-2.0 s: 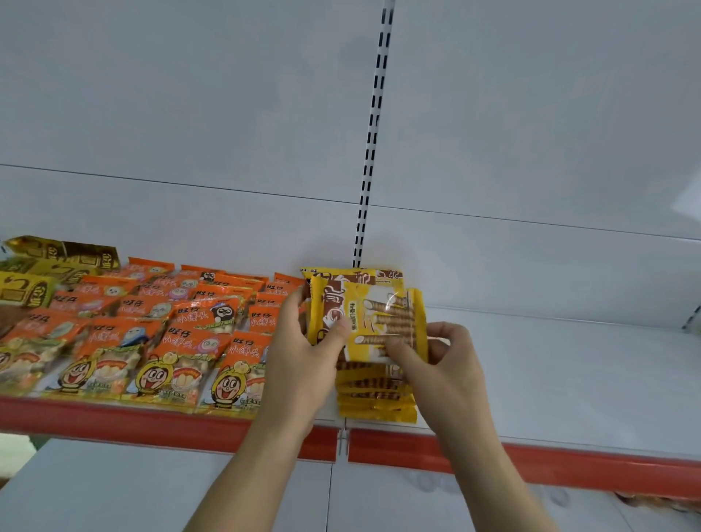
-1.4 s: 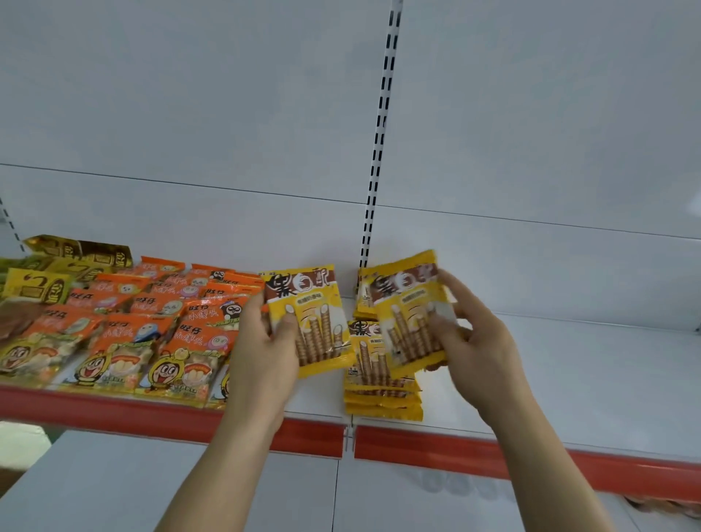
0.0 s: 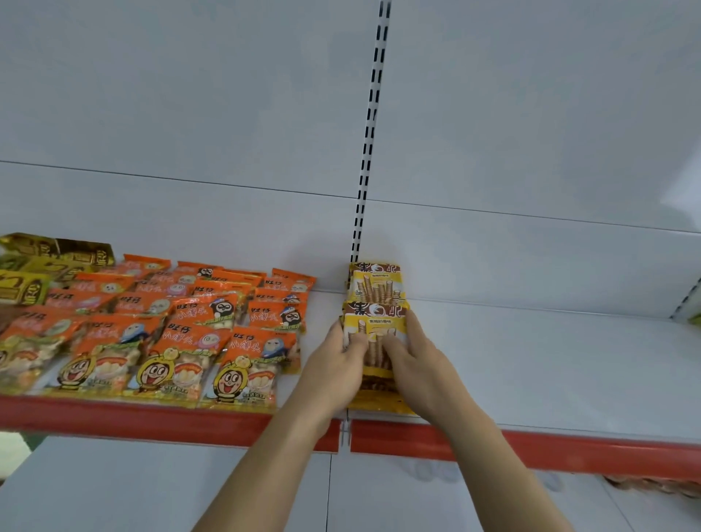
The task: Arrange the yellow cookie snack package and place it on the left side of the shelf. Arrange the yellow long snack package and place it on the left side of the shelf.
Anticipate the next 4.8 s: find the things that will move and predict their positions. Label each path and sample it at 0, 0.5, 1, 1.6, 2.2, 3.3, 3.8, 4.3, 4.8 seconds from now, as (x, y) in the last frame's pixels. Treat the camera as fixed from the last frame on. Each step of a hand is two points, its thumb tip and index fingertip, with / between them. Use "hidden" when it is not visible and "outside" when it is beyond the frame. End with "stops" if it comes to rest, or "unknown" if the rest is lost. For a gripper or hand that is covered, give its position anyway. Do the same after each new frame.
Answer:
left hand: (360, 325)/(370, 321) (366, 325)/(363, 329) (474, 335)/(431, 297) outside outside outside outside outside outside
right hand: (387, 336)/(383, 323) (398, 329)/(407, 319) (508, 351)/(529, 315) outside outside outside outside outside outside

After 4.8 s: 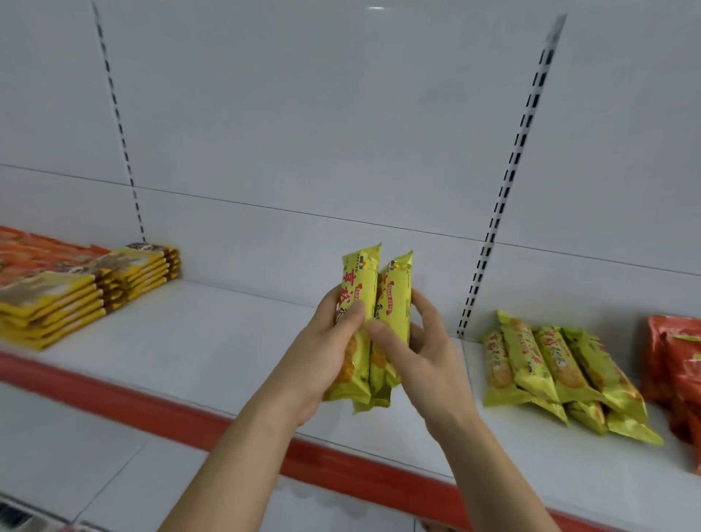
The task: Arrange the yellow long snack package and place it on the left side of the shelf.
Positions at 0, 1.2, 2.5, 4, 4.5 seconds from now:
long yellow-green snack package: (393, 324) (213, 280) stops
long yellow-green snack package: (354, 324) (168, 299) (186, 278) hidden hidden
long yellow-green snack package: hidden (184, 331) (179, 300) (197, 283) (203, 286)
left hand: (362, 300)/(367, 282) (161, 268)/(166, 261) (155, 260)/(172, 245) (174, 274)/(155, 259) (165, 259)/(170, 253)
right hand: (374, 323)/(392, 285) (225, 287)/(218, 268) (156, 283)/(177, 251) (171, 289)/(176, 289) (175, 290)/(204, 277)

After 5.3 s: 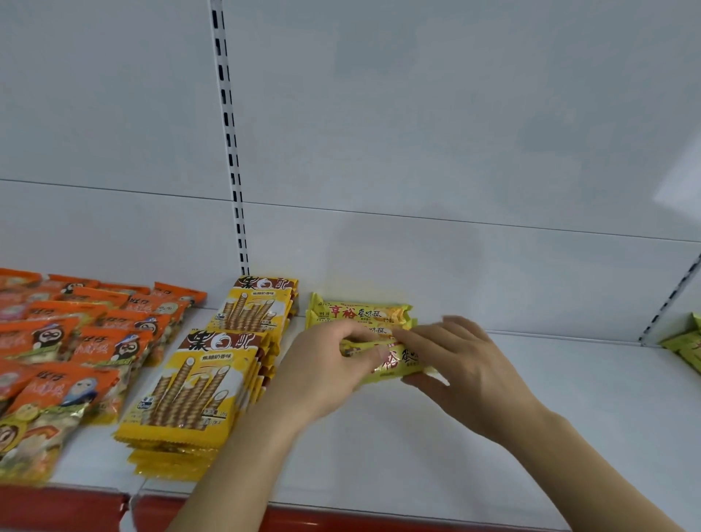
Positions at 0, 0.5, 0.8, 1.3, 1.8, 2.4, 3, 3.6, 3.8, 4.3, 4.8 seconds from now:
long yellow-green snack package: (372, 358) (356, 348) stops
long yellow-green snack package: hidden hidden hidden outside outside outside outside outside outside (658, 410) (489, 353)
long yellow-green snack package: hidden hidden hidden outside outside outside outside outside outside (582, 399) (416, 358)
long yellow-green snack package: hidden hidden hidden outside outside outside outside outside (700, 367) (517, 387) (360, 360)
left hand: (386, 343)/(380, 332) (330, 355)/(334, 329) (330, 354)/(329, 326) (475, 367)/(446, 330) outside outside outside outside outside (568, 396)/(531, 349) (407, 365)/(378, 322)
right hand: (405, 372)/(397, 329) (374, 373)/(372, 342) (376, 375)/(378, 339) (522, 400)/(543, 349) outside outside outside outside outside (597, 425)/(596, 369) (470, 376)/(463, 337)

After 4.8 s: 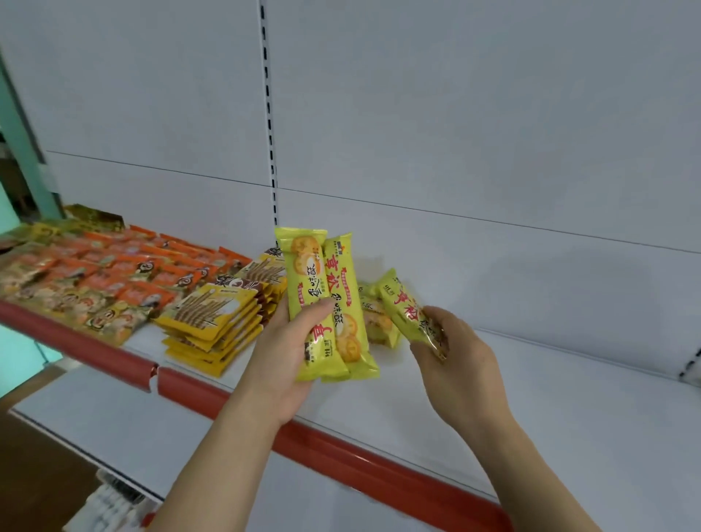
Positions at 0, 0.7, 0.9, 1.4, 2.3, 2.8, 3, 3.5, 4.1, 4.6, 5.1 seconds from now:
long yellow-green snack package: (414, 316) (351, 331) (349, 332) (345, 331) (337, 330) stops
long yellow-green snack package: (349, 307) (310, 333) (306, 334) (329, 344) (326, 356) (331, 348) stops
long yellow-green snack package: (312, 304) (282, 322) (279, 323) (295, 330) (265, 316) (278, 331) (293, 348) (315, 357) (314, 371) (323, 378) (323, 378)
left hand: (336, 308)/(335, 280) (293, 322)/(311, 305) (289, 322)/(311, 309) (307, 332)/(327, 312) (275, 308)/(284, 302) (284, 322)/(300, 312) (302, 339)/(317, 327) (312, 362)/(321, 331) (307, 365)/(318, 320) (338, 360)/(338, 327) (616, 474)/(575, 377)
right hand: (416, 345)/(419, 312) (341, 340)/(348, 327) (350, 329)/(361, 314) (338, 310)/(384, 272) (330, 376)/(333, 344) (345, 327)/(352, 295) (346, 355)/(333, 295) (340, 372)/(355, 350) (321, 375)/(355, 337) (337, 376)/(387, 337) (640, 523)/(680, 459)

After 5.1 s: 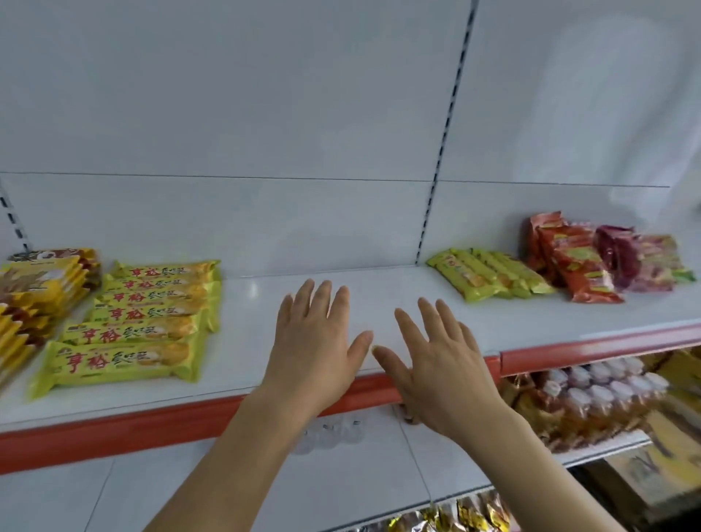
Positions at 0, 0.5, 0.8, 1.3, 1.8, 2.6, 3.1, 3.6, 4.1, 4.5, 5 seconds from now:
long yellow-green snack package: (520, 272) (520, 272) (520, 272) (516, 258) (528, 245) (380, 267) (281, 250) (193, 227) (152, 258) (151, 247) (111, 238)
long yellow-green snack package: (501, 273) (501, 273) (501, 273) (500, 261) (507, 246) (353, 295) (253, 271) (103, 253) (51, 251) (65, 246) (90, 227)
long yellow-green snack package: (460, 275) (460, 275) (460, 275) (458, 260) hidden hidden hidden hidden hidden hidden hidden
long yellow-green snack package: (482, 273) (482, 273) (482, 273) (475, 260) (492, 248) (331, 307) (225, 285) (68, 275) (8, 262) (26, 258) (58, 249)
left hand: (369, 321)/(342, 275) (492, 292)/(469, 267) (495, 269)/(468, 260) (497, 266)/(468, 265) (513, 245)/(473, 233) (368, 286)/(300, 245) (285, 266)/(181, 229) (124, 251)/(37, 213) (62, 250)/(14, 207) (83, 242)/(27, 203) (81, 227)/(34, 194)
right hand: (379, 340)/(399, 300) (518, 296)/(528, 278) (509, 270)/(516, 262) (505, 272)/(503, 273) (511, 269)/(508, 241) (382, 299)/(373, 269) (278, 276)/(282, 247) (221, 254)/(221, 222) (183, 264)/(167, 248) (175, 253)/(170, 232) (106, 256)/(106, 232)

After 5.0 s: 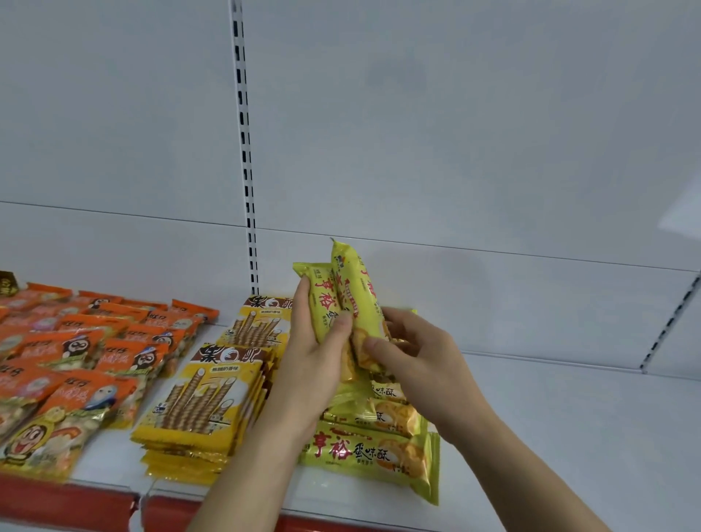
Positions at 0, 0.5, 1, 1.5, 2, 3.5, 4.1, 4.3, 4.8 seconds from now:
long yellow-green snack package: (360, 307) (388, 282) (355, 328) (369, 340) stops
long yellow-green snack package: hidden (327, 321) (323, 334) (350, 331) (362, 322) hidden (352, 345) stops
long yellow-green snack package: (326, 324) (300, 311) (293, 326) (320, 331) (324, 333) (339, 337) (354, 368) (353, 367) (348, 368)
left hand: (348, 303)/(308, 263) (321, 297)/(276, 249) (312, 312)/(274, 267) (342, 328)/(301, 277) (345, 317)/(299, 275) (344, 339)/(297, 300) (336, 363)/(332, 331) (333, 370)/(332, 335) (436, 377)/(412, 335)
right hand: (367, 338)/(365, 310) (401, 311)/(405, 284) (377, 338)/(367, 312) (350, 339)/(342, 348) (371, 348)/(370, 309) (349, 371)/(355, 335) (381, 385)/(364, 356) (379, 386)/(366, 354) (480, 399)/(491, 348)

